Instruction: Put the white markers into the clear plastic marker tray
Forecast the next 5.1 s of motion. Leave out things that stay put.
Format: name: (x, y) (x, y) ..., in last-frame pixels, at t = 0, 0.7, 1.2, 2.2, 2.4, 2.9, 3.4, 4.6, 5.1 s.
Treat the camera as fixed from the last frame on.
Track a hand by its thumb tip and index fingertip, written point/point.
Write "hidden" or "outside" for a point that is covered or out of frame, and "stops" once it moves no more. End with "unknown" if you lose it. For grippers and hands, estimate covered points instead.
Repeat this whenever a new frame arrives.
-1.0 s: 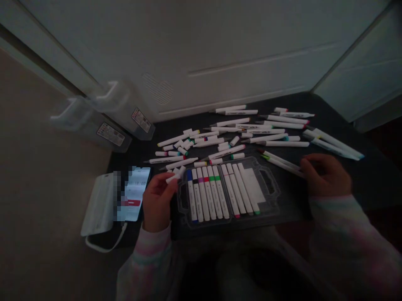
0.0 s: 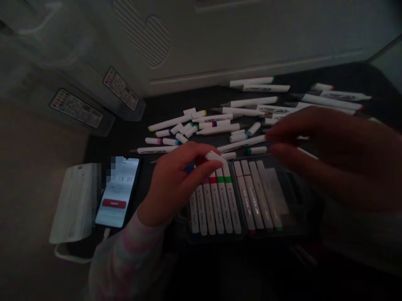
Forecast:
white marker cap: (214, 157) (256, 132) (276, 122) (248, 152) (264, 185) hidden hidden (264, 184) (268, 189)
left hand: (217, 161)/(221, 156) (191, 156)/(197, 155) (211, 176)/(215, 172) (242, 147)/(241, 149) (270, 189)/(265, 186) (273, 204)/(261, 197) (269, 206)/(270, 201) (269, 186)/(261, 185) (269, 193)/(265, 187)
right hand: (295, 179)/(282, 160) (256, 145)/(245, 140) (286, 117)/(278, 119) (262, 148)/(260, 155) (260, 156)/(253, 159) (257, 166)/(254, 173) (257, 166)/(252, 169) (259, 160)/(257, 162) (262, 155)/(255, 157)

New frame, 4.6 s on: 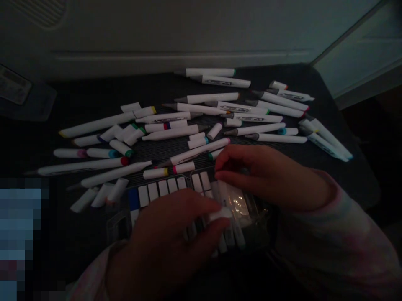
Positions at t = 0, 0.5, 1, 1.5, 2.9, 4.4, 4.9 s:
white marker cap: (220, 215) (225, 219) (221, 221) hidden hidden (209, 202) (212, 204)
left hand: (225, 220)/(218, 214) (227, 226)/(223, 215) (222, 226)/(224, 224) (234, 249)/(237, 249) (228, 231)/(226, 218) (217, 206)/(213, 197) (214, 203)/(211, 197)
right hand: (218, 175)/(217, 176) (222, 168)/(215, 170) (218, 177)/(210, 171) (219, 178)/(211, 172) (220, 185)/(207, 180) (272, 170)/(264, 164) (270, 169)/(261, 163)

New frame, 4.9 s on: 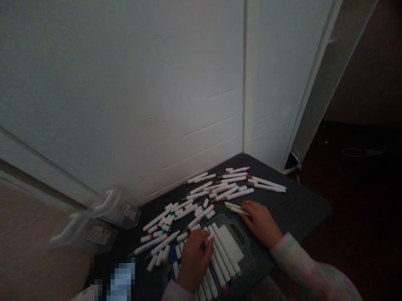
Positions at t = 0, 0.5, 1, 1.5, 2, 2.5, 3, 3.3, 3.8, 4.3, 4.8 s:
white marker cap: (210, 240) (191, 234) (181, 220) (164, 251) hidden hidden hidden hidden hidden hidden hidden
white marker with lime green tip: (237, 210) (243, 198) (213, 190) (215, 190) (213, 192) (209, 200) (208, 200) (208, 200) (211, 197) (213, 195) (208, 201)
white marker with blue cap: (176, 268) (176, 268) (176, 268) (176, 268) (176, 268) (176, 268) (179, 276) (174, 273) (185, 286) outside (163, 281)
left hand: (209, 238)/(209, 237) (189, 236)/(189, 233) (182, 224)/(184, 218) (168, 253)/(169, 242) (184, 267)/(179, 256) (181, 272)/(176, 260) (181, 260)/(175, 259) (177, 262)/(179, 262) (195, 284)/(192, 268) (182, 278)/(190, 266) (164, 263)/(165, 260)
right hand: (240, 212)/(238, 212) (244, 201)/(242, 198) (210, 194)/(208, 192) (212, 193)/(210, 192) (211, 197)/(209, 196) (208, 204)/(205, 204) (209, 205)/(206, 205) (208, 205)/(205, 205) (210, 202)/(207, 201) (209, 201)/(208, 200) (204, 207)/(205, 210)

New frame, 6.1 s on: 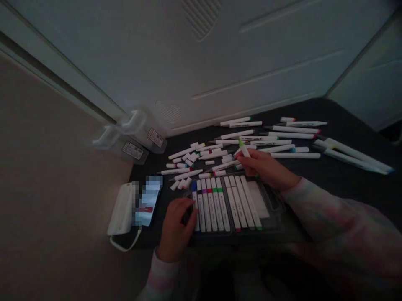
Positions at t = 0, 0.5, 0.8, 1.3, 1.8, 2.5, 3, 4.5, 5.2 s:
white marker with lime green tip: (245, 151) (246, 153) (245, 154) (245, 154) (245, 153) (244, 155) (280, 142) (256, 158) (253, 162)
left hand: (194, 211)/(195, 203) (193, 234)/(196, 208) (195, 234)/(196, 207) (192, 235)/(196, 206) (192, 233)/(196, 204) (201, 233)/(195, 204) (203, 214)/(200, 198) (259, 228)/(255, 203) (205, 186)/(204, 178)
right hand: (237, 159)/(236, 161) (237, 160)/(236, 162) (236, 160)/(236, 162) (236, 161)/(237, 162) (237, 160)/(236, 161) (237, 162)/(239, 167) (271, 129)/(269, 142) (243, 152)/(246, 160) (240, 160)/(245, 166)

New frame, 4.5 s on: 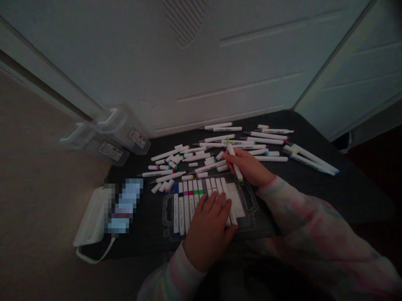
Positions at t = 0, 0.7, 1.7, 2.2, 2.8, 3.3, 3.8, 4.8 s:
left hand: (235, 227)/(233, 203) (186, 188)/(185, 179) (164, 193)/(160, 186) (162, 185)/(160, 180) (210, 186)/(213, 179) (215, 188)/(212, 179) (205, 180)/(207, 177) (188, 182)/(189, 181)
right hand: (223, 154)/(226, 162) (220, 162)/(225, 168) stops

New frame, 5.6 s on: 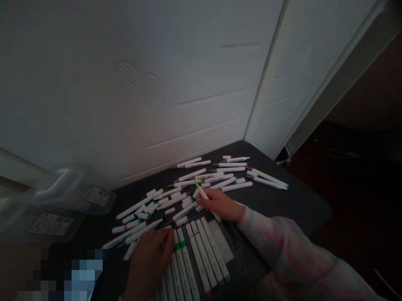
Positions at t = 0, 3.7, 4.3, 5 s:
white marker with lime green tip: (207, 201) (242, 214) (238, 216) (234, 215)
right hand: (197, 200)/(200, 205) (237, 219)/(237, 216) (234, 220)/(234, 221) (232, 220)/(233, 210)

